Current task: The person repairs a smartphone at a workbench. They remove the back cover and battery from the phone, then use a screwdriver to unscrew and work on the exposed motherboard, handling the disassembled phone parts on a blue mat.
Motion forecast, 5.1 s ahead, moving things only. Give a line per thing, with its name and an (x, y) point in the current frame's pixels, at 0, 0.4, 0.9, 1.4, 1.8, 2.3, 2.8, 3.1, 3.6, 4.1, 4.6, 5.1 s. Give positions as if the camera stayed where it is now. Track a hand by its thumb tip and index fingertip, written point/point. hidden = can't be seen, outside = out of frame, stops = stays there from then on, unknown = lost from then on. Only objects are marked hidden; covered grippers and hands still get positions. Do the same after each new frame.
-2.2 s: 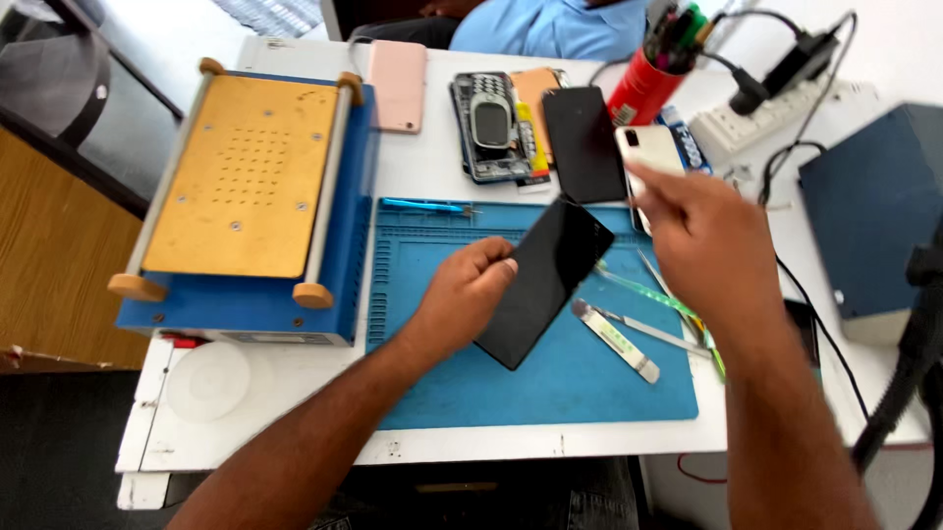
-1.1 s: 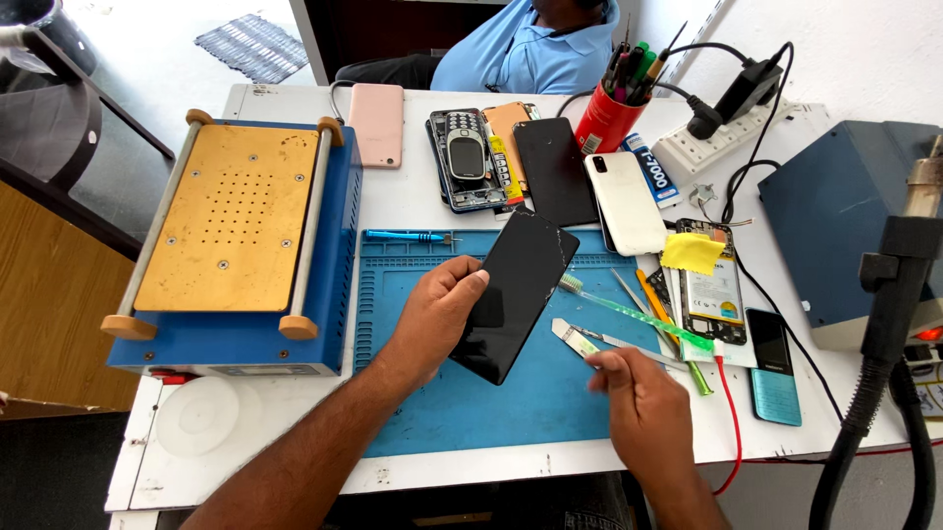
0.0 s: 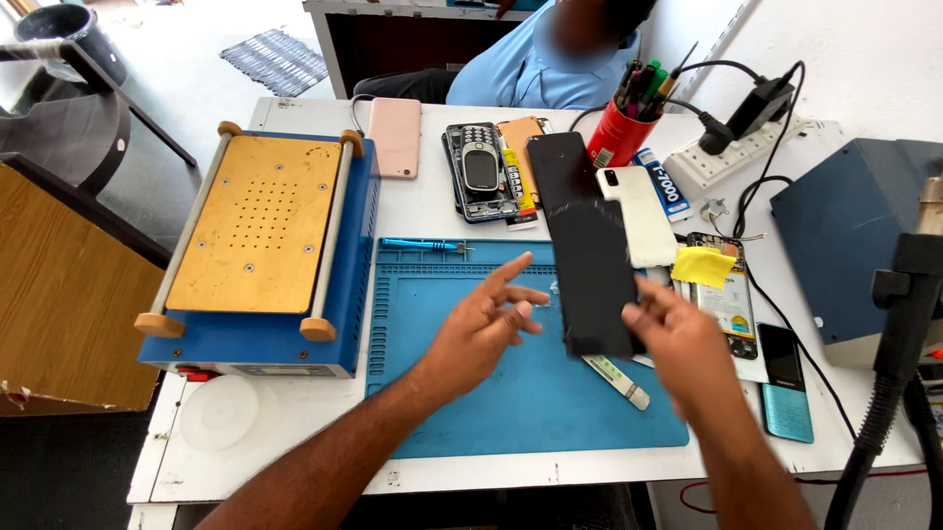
black smartphone with cracked screen: (597, 278) (578, 208) (564, 206) stops
white-fronted smartphone body: hidden hidden hidden hidden hidden hidden hidden hidden (509, 9) (522, 67) (572, 317) (583, 362)
left hand: (521, 306)/(525, 261) (482, 267)/(496, 244) (490, 272)/(506, 262) (490, 275)/(503, 257) (507, 286)/(511, 266) (504, 293)/(549, 288) (530, 329)/(536, 316) (542, 345)/(522, 338) (526, 321)/(542, 288) (517, 307)/(526, 285) (471, 257)/(520, 286) (530, 326)/(554, 304)
right hand: (625, 310)/(622, 278) (599, 218)/(595, 208) (551, 265)/(589, 212) (553, 270)/(584, 240) (535, 327)/(541, 340) (727, 327)/(608, 254) (723, 348)/(599, 257) (674, 323)/(595, 257) (533, 101)/(556, 72) (535, 54)/(526, 57) (613, 360)/(625, 325) (645, 402)/(682, 359)

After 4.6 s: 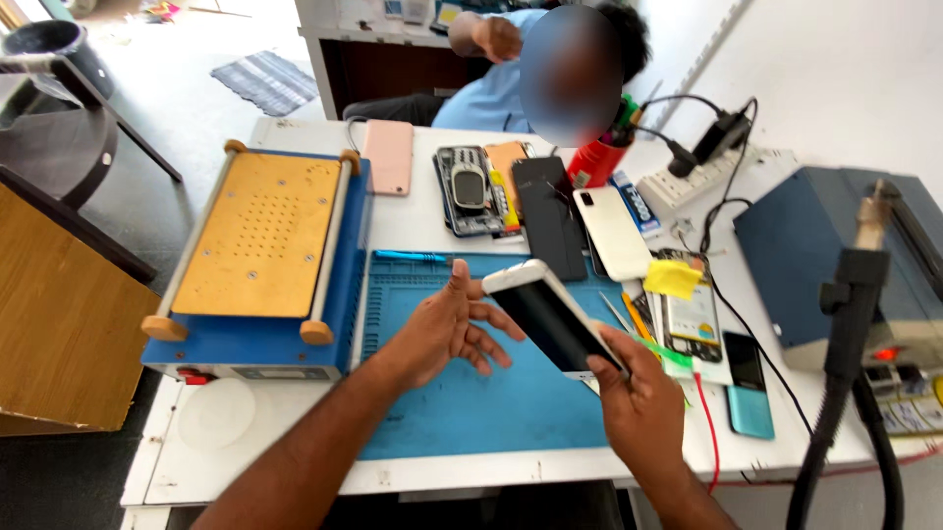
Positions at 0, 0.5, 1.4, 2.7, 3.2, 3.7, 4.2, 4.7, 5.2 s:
white-fronted smartphone body: (553, 319) (562, 358) (517, 335) (531, 328) (526, 341) (527, 353) (535, 366) (540, 374) (543, 376)
left hand: (461, 265)/(506, 293) (514, 328)/(537, 309) (528, 350)/(506, 256) (498, 300)/(451, 232) (533, 399)/(541, 287) (526, 405)/(549, 294) (519, 402)/(555, 315) (517, 389)/(559, 322) (512, 392)/(565, 329)
right hand: (590, 360)/(600, 328) (618, 397)/(649, 357) (526, 409)/(538, 341) (577, 379)/(591, 325) (582, 379)/(580, 313) (566, 405)/(564, 337) (572, 418)/(574, 329) (580, 406)/(573, 349) (599, 391)/(586, 357)

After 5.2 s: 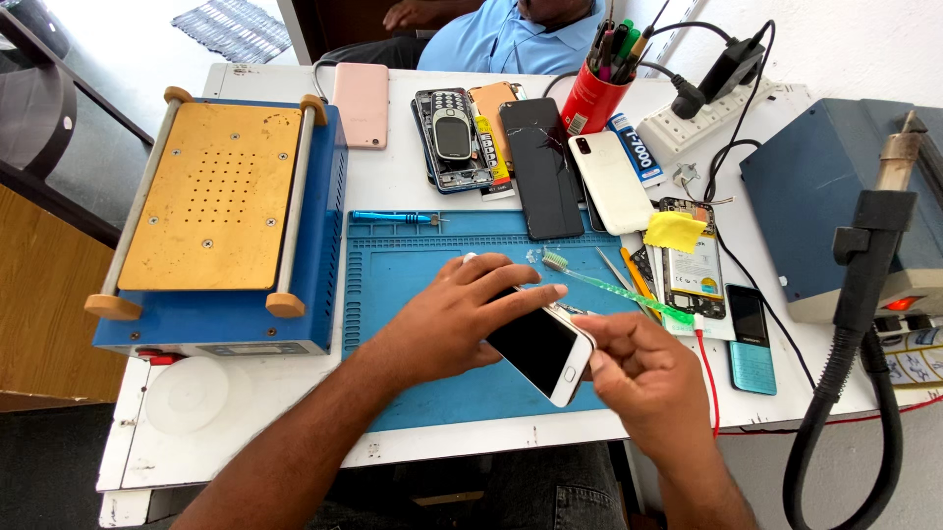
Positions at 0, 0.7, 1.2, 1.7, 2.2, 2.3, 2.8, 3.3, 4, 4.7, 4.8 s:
white-fronted smartphone body: (536, 343) (518, 316) (513, 344) (507, 333) (494, 315) (491, 314) (474, 291) (428, 252) (429, 256) (453, 291) (455, 309)
pale gold phone back cover: hidden hidden hidden (538, 367) (510, 359) (511, 361) (512, 367) (508, 366) (509, 370) (632, 258) (628, 262)
left hand: (504, 359)/(560, 291) (513, 378)/(524, 279) (517, 402)/(545, 301) (515, 391)/(539, 289) (502, 364)/(531, 273) (497, 360)/(529, 274) (467, 314)/(509, 244) (372, 204)/(442, 188) (366, 202)/(442, 185) (430, 212)/(482, 235) (455, 222)/(500, 264)
right hand: (596, 355)/(582, 319) (549, 352)/(585, 300) (521, 399)/(559, 343) (520, 404)/(549, 329) (530, 411)/(590, 343) (534, 413)/(594, 346) (551, 426)/(593, 356) (550, 425)/(569, 352) (539, 419)/(557, 347) (655, 317)/(704, 265) (650, 318)/(701, 266)

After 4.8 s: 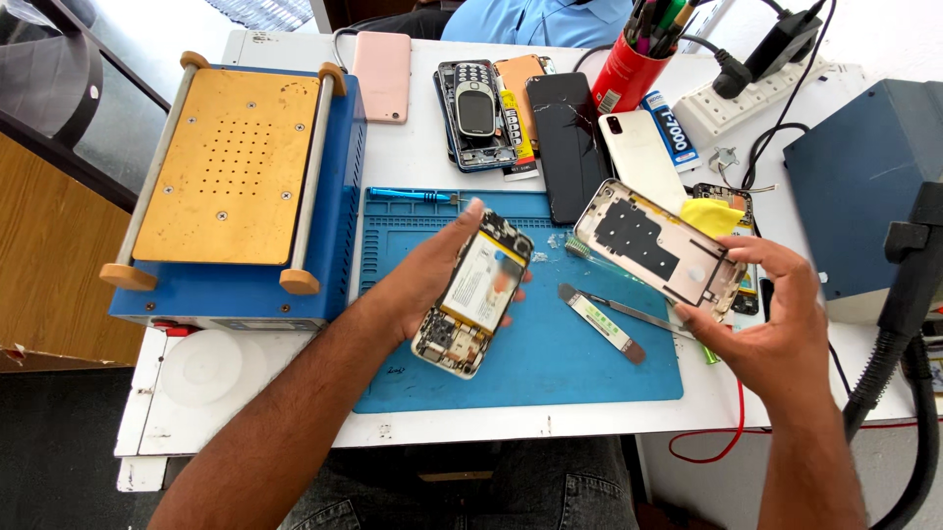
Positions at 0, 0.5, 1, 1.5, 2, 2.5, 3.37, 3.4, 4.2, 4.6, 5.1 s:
white-fronted smartphone body: (473, 293) (467, 367) (477, 358) (495, 346) (491, 349) stops
pale gold phone back cover: (660, 250) (679, 243) (735, 223) (579, 264) (445, 246) (434, 252) stops
left hand: (477, 201)/(521, 248) (514, 350)/(523, 318) (531, 355)/(538, 313) (505, 399)/(543, 319) (499, 391)/(532, 320) (503, 395)/(529, 318) (421, 355)/(440, 324) (416, 348)/(443, 317) (460, 342)/(448, 317) (459, 337)/(448, 317) (462, 333)/(449, 318)
right hand: (679, 312)/(740, 258) (689, 304)/(760, 257) (721, 272)/(795, 253) (598, 313)/(643, 273) (477, 284)/(486, 226) (541, 356)/(545, 320) (528, 389)/(543, 328) (528, 388)/(542, 328) (539, 383)/(547, 342) stops

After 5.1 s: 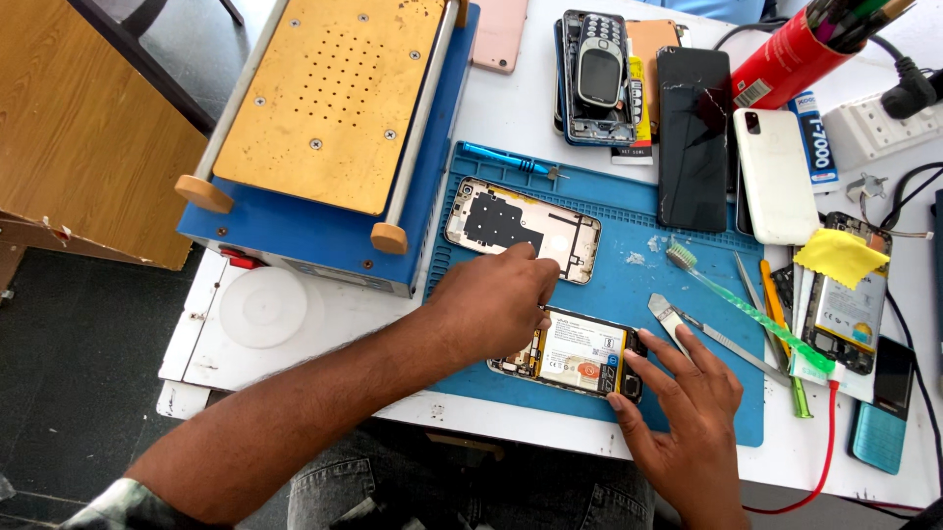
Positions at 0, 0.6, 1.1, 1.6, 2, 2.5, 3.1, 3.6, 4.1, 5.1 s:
white-fronted smartphone body: (569, 355) (569, 355) (569, 355) (569, 355) (569, 355) (569, 355) (560, 351) (614, 266) (631, 221) (615, 245)
left hand: (545, 329)/(531, 309) (528, 289)/(529, 292) (521, 293)/(524, 296) (527, 301)/(524, 299) (534, 301)/(529, 300) (539, 302)/(535, 301) (555, 280)/(559, 280) (573, 244)/(579, 220) (628, 246)/(611, 180) (615, 267)/(601, 202)
right hand: (615, 402)/(630, 359) (592, 388)/(592, 360) (539, 343)/(541, 322) (562, 359)/(542, 323) (560, 361)/(555, 342) (564, 357)/(556, 317) (550, 400)/(562, 313) (608, 251)/(644, 213) (692, 186)/(663, 175) (670, 214)/(654, 178)

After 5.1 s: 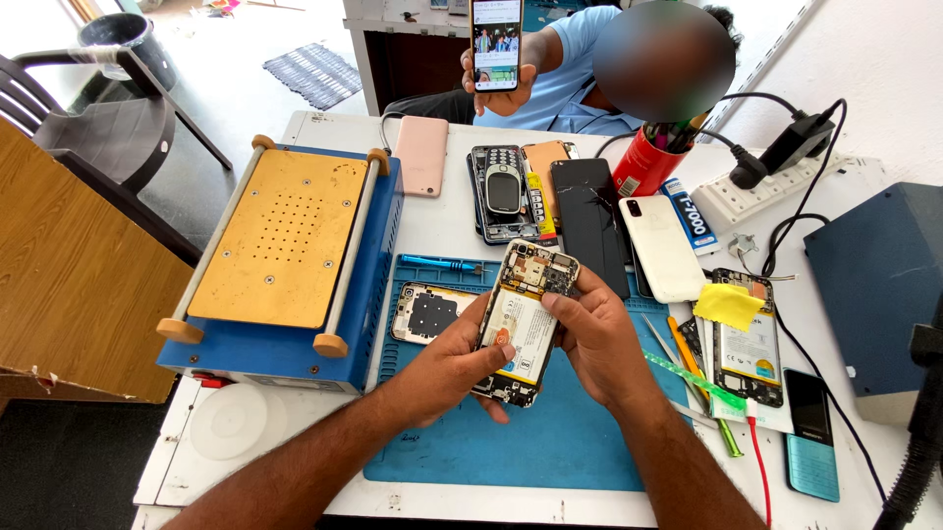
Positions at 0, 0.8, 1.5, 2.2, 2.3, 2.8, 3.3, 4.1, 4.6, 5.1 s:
left hand: (516, 343)/(508, 291) (517, 345)/(514, 294) (515, 342)/(515, 297) (513, 345)/(513, 300) (514, 344)/(515, 304) (519, 359)/(522, 318) (516, 358)/(516, 310) (517, 355)/(518, 312) (519, 369)/(521, 313) (518, 366)/(520, 313)
right hand: (551, 295)/(540, 268) (542, 304)/(539, 271) (541, 298)/(546, 249) (568, 296)/(556, 248) (573, 294)/(558, 253) (552, 306)/(557, 282) (574, 298)/(557, 277) (525, 322)/(528, 306) (532, 326)/(534, 312) (525, 324)/(523, 311)

